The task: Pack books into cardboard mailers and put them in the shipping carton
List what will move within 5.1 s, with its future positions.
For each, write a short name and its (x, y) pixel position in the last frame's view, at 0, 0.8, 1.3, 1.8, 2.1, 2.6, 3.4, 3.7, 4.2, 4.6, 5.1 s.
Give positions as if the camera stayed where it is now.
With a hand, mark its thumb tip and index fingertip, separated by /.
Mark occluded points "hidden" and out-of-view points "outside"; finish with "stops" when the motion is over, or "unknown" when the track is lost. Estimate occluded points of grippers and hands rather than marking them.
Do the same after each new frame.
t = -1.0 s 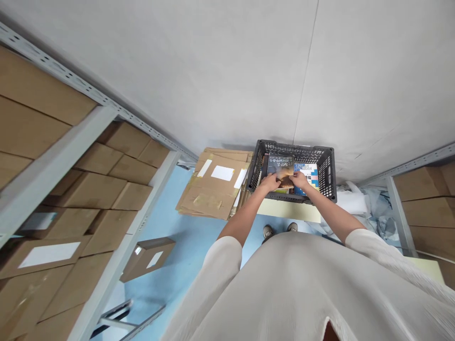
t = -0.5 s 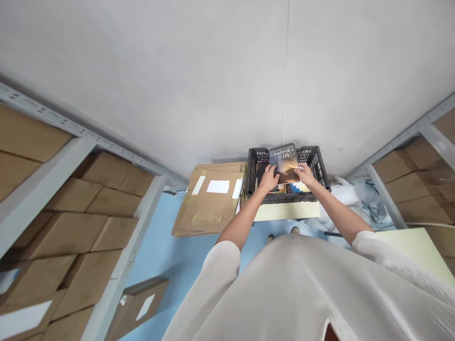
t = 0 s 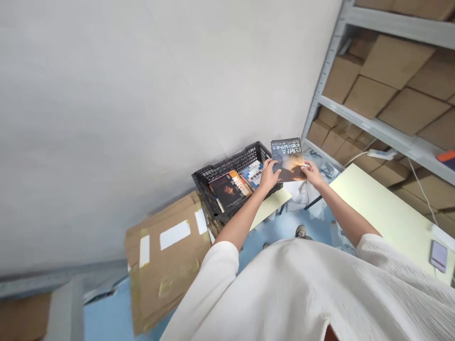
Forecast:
dark book with sunset cover and white title: (288, 159) (356, 187) (361, 195) (358, 195) (359, 194) (359, 195) (359, 193) (357, 192) (364, 191) (366, 185) (354, 185)
left hand: (278, 170)/(278, 162) (343, 189)/(345, 184) (350, 196)/(352, 192) (349, 193)/(350, 190) (356, 190)/(358, 187) (354, 189)/(355, 185) (350, 194)/(351, 188) (348, 192)/(349, 187) (361, 193)/(362, 192) (366, 181)/(365, 180) (347, 185)/(349, 183)
right hand: (299, 167)/(300, 163) (366, 195)/(366, 195) (370, 206)/(369, 205) (370, 206)/(368, 203) (365, 207)/(363, 204) (364, 206)/(364, 205) (364, 198)/(366, 198) (364, 197)/(365, 198) (372, 196)/(371, 197) (369, 187)/(364, 186) (353, 196)/(351, 194)

